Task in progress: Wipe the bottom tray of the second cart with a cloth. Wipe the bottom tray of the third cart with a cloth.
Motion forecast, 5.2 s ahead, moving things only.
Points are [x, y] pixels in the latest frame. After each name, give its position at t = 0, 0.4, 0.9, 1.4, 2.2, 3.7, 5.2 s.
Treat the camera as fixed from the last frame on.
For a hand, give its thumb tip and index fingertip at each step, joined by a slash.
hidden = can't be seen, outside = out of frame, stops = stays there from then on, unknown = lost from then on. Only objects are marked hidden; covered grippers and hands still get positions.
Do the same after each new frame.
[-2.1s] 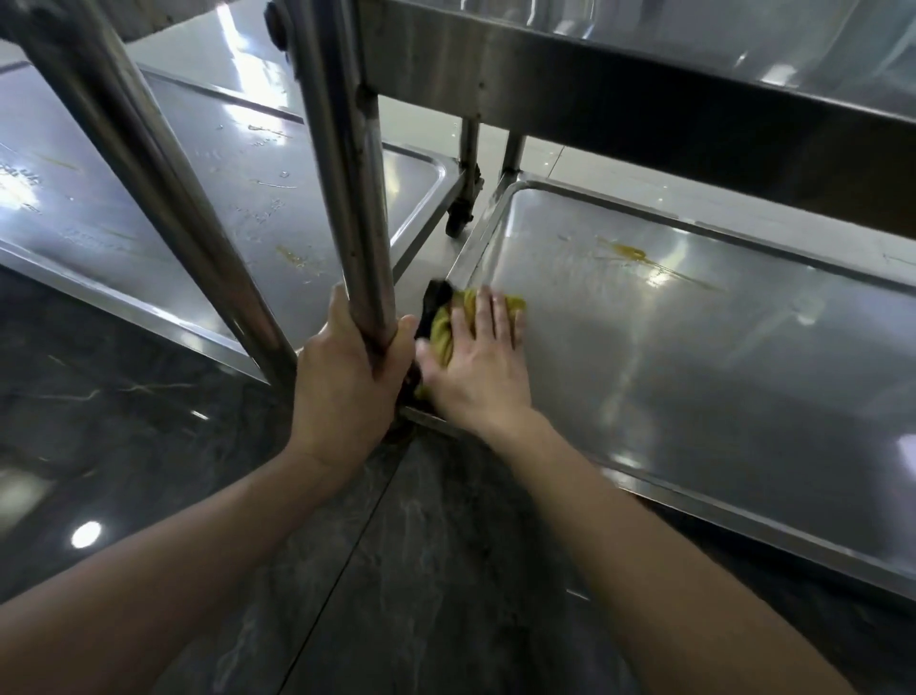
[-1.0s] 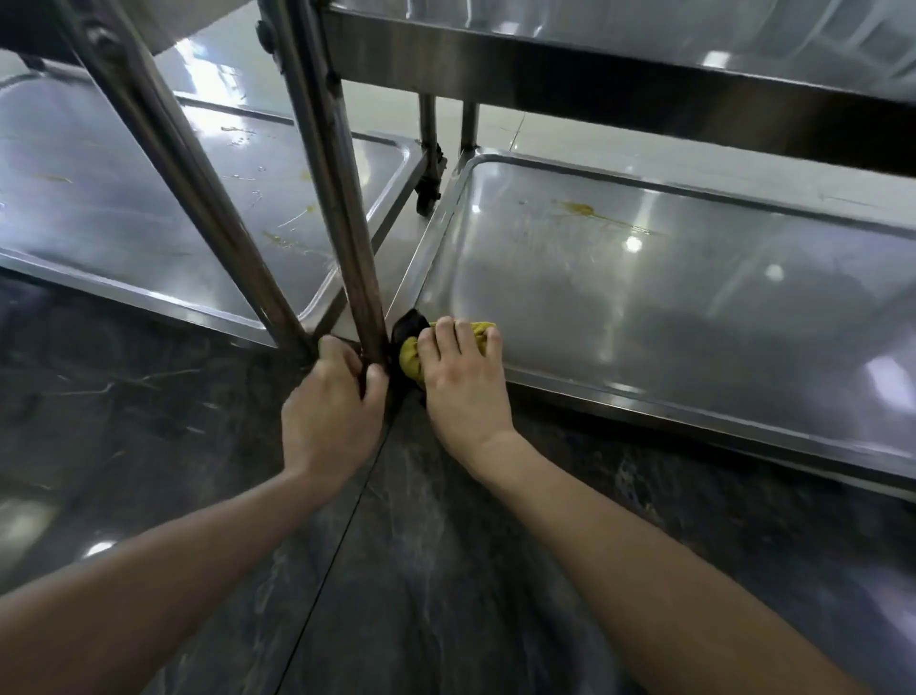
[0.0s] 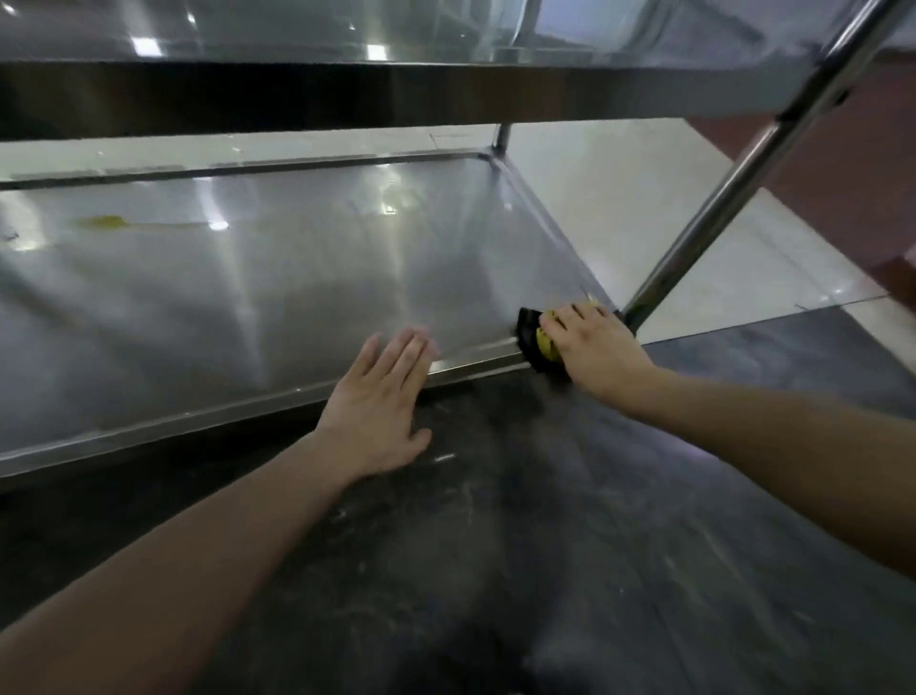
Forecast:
yellow and black cloth: [550, 338] [564, 290] [533, 238] [465, 349] hidden outside outside
left hand: [437, 423]/[430, 333] [455, 433]/[449, 326] [452, 442]/[452, 331] [375, 442]/[385, 372] unknown
right hand: [574, 351]/[557, 322] [569, 304]/[571, 291] [548, 244]/[550, 237] [499, 344]/[481, 351] unknown

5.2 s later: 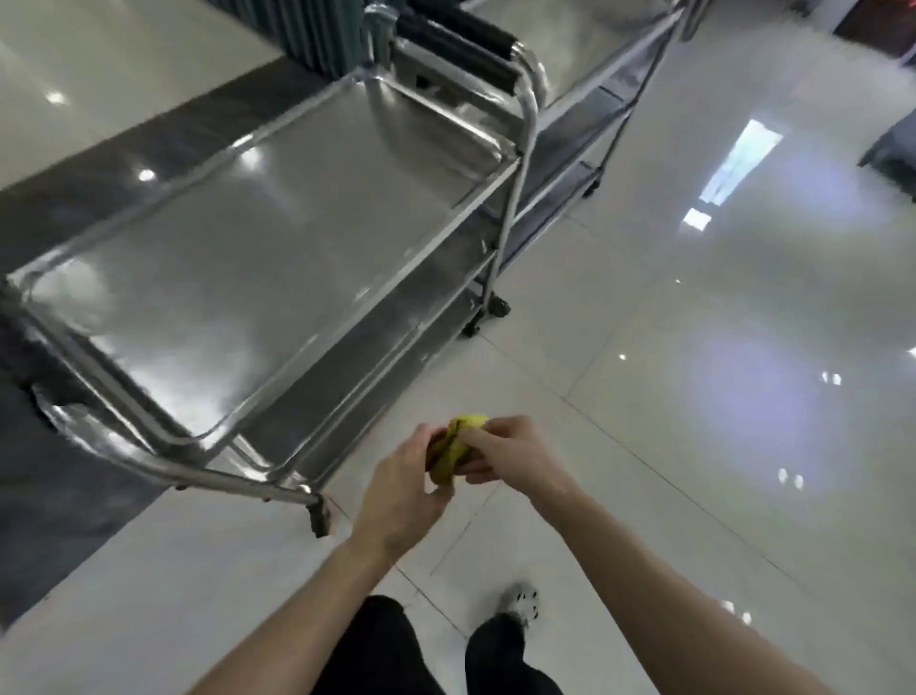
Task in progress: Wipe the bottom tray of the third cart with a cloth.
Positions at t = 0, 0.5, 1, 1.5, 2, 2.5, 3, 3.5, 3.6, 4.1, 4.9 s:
yellow and black cloth: [454, 447] [387, 477] [342, 466] [320, 453] [283, 434] [286, 446] [289, 450] [300, 456] [266, 432] [297, 444] [308, 397]
left hand: [453, 483]/[453, 438] [352, 504]/[354, 469] [336, 517]/[332, 510] [297, 484]/[288, 489] [285, 485]/[292, 499] [284, 486]/[291, 499] [286, 486]/[292, 498] [286, 486]/[293, 498] [286, 486]/[293, 498] [286, 485]/[294, 497] [342, 457]/[316, 454]
right hand: [467, 437]/[464, 453] [392, 478]/[400, 468] [348, 463]/[335, 457] [320, 466]/[304, 454] [281, 450]/[264, 435] [278, 461]/[263, 447] [282, 465]/[266, 451] [293, 473]/[277, 460] [259, 446]/[245, 433] [290, 459]/[274, 445] [302, 411]/[291, 398]

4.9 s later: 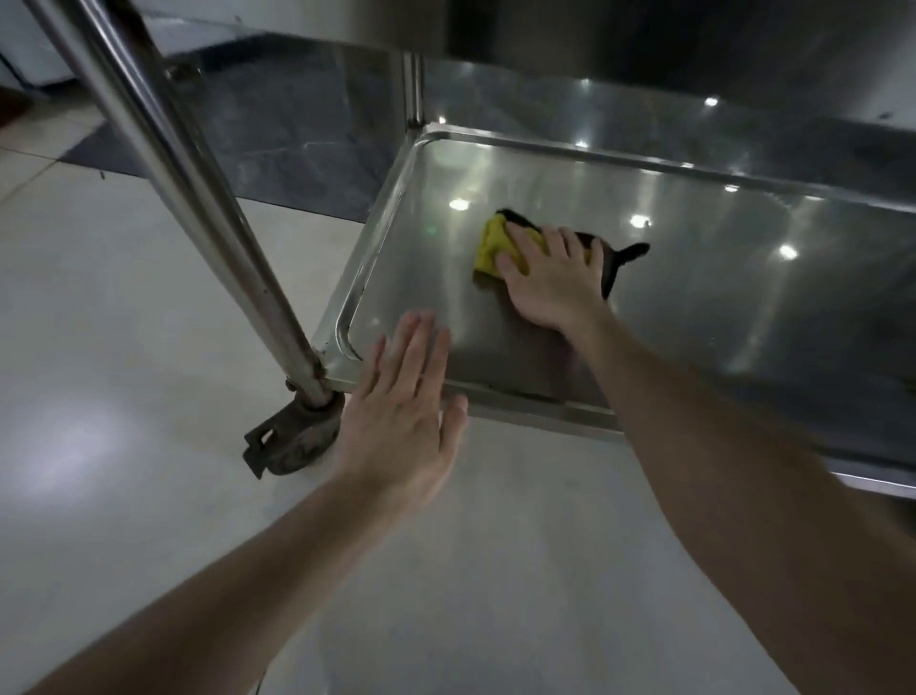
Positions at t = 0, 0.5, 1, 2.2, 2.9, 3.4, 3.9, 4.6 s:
yellow and black cloth: [537, 254] [580, 253] [599, 291] [698, 400] [761, 405] [766, 279] [853, 393] outside
left hand: [458, 389]/[431, 326] [461, 370]/[439, 315] [456, 369]/[443, 313] [566, 344]/[527, 296] [667, 352]/[617, 300] [714, 373]/[665, 321] [767, 383]/[725, 331] [847, 381]/[793, 330]
right hand: [503, 256]/[513, 228] [551, 251]/[562, 222] [569, 289]/[577, 255] [669, 408]/[662, 356] [729, 408]/[717, 359] [734, 275]/[740, 245] [824, 396]/[816, 347] [915, 411]/[890, 360]

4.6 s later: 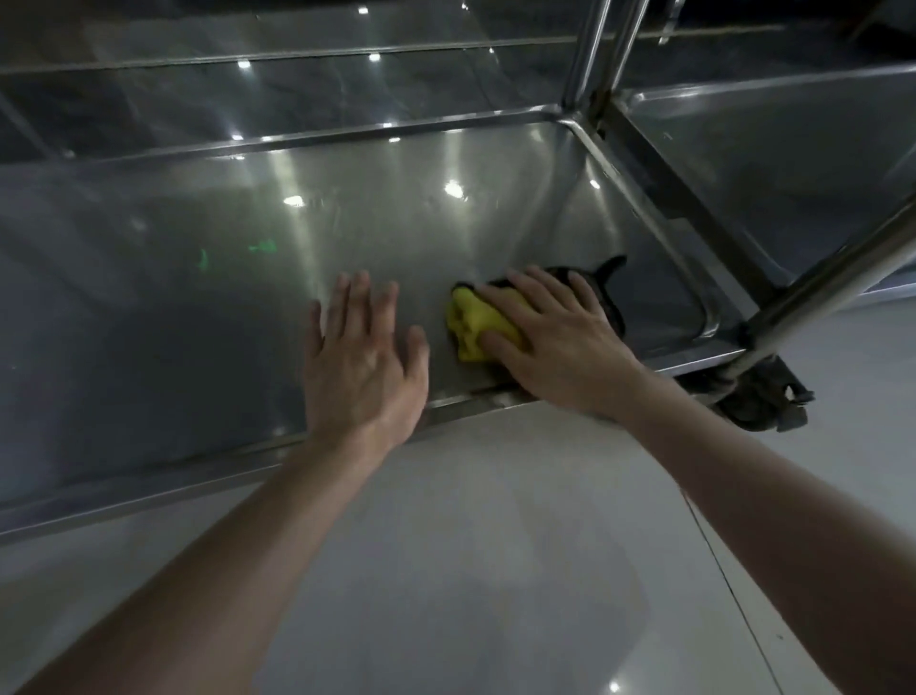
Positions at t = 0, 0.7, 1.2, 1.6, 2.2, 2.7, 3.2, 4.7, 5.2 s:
yellow and black cloth: [520, 318] [592, 341] [559, 226] [610, 259] [650, 322] [586, 223] [534, 279] [615, 236] [605, 289]
left hand: [413, 326]/[381, 285] [446, 311]/[413, 308] [473, 329]/[440, 311] [516, 328]/[474, 290] [511, 320]/[480, 289] [504, 321]/[477, 289] [440, 322]/[420, 296] [420, 344]/[392, 311] [405, 343]/[392, 313]
right hand: [486, 330]/[482, 281] [563, 360]/[550, 310] [527, 235]/[529, 200] [574, 263]/[578, 226] [624, 334]/[621, 286] [557, 216]/[575, 189] [505, 259]/[518, 213] [586, 212]/[593, 185] [574, 283]/[576, 237]

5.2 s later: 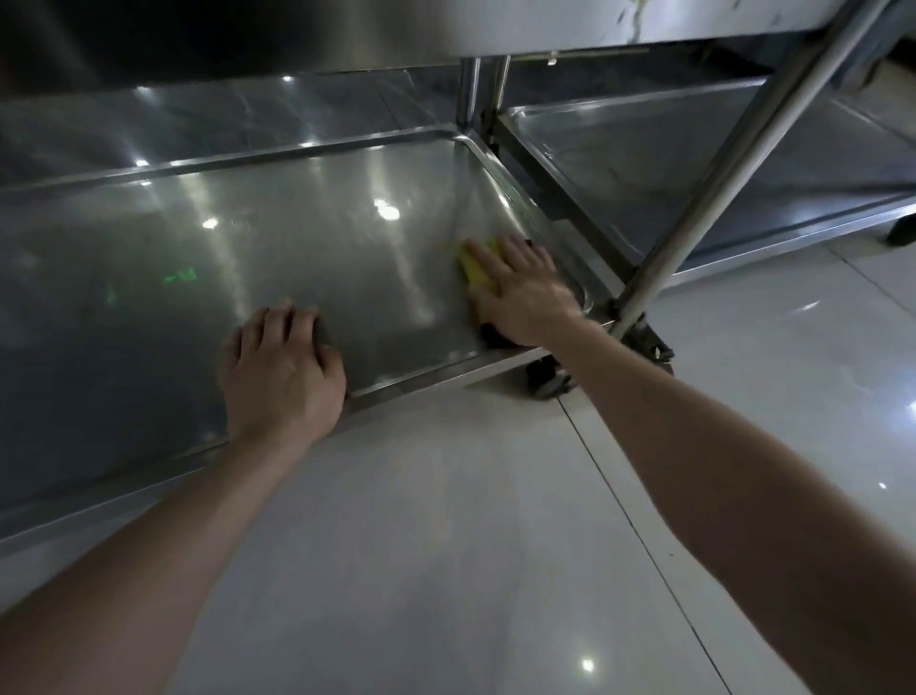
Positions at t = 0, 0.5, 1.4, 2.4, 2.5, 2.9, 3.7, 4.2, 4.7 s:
yellow and black cloth: [498, 281] [398, 331] [339, 319] [332, 247] [412, 231] [71, 294] [304, 336] [13, 412] [310, 290]
left hand: [320, 344]/[307, 319] [319, 353]/[307, 330] [131, 405]/[126, 372] [40, 442]/[20, 406] [40, 441]/[15, 407] [39, 441]/[17, 406] [18, 443]/[21, 406] outside outside
right hand: [470, 277]/[470, 238] [379, 351]/[366, 305] [299, 330]/[315, 283] [302, 257]/[315, 224] [382, 235]/[405, 217] [27, 316]/[28, 277] [272, 347]/[280, 296] outside [273, 300]/[305, 266]

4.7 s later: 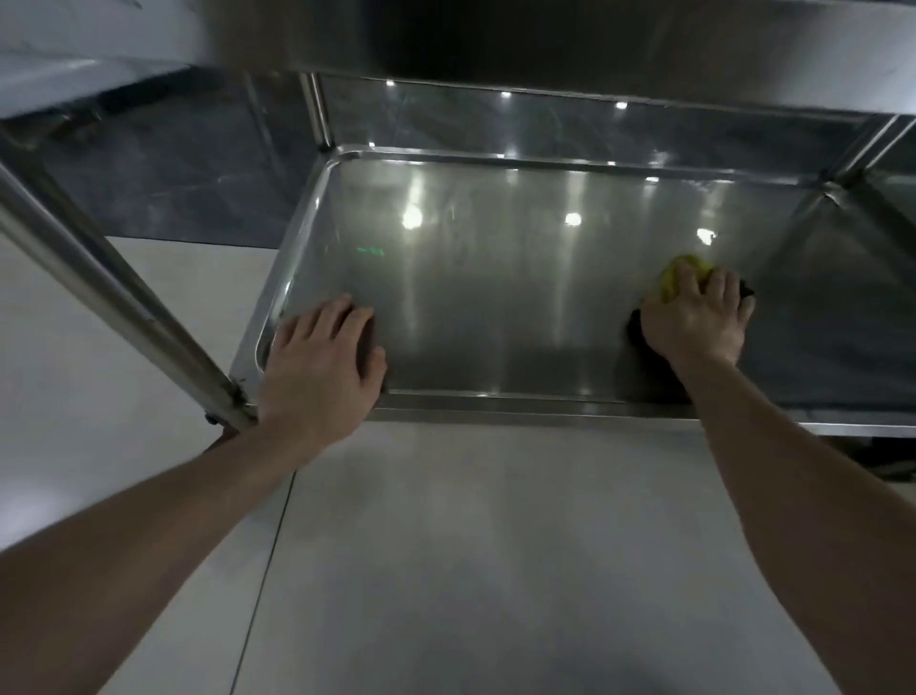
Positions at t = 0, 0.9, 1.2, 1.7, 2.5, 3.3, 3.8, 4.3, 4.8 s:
yellow and black cloth: [687, 297] [389, 230] [338, 311] [308, 252] [398, 374] [367, 393] [753, 411] outside [902, 290]
left hand: [377, 347]/[362, 318] [260, 442]/[266, 433] [205, 316]/[163, 319] [201, 315]/[173, 319] [199, 315]/[171, 320] [269, 436]/[241, 425] [626, 437]/[627, 412] [878, 426]/[843, 347] [817, 378]/[799, 317]
right hand: [658, 296]/[680, 274] [360, 232]/[380, 206] [325, 324]/[313, 281] [280, 259]/[302, 222] [370, 405]/[407, 344] [376, 441]/[365, 369] [736, 447]/[742, 372] outside [888, 302]/outside

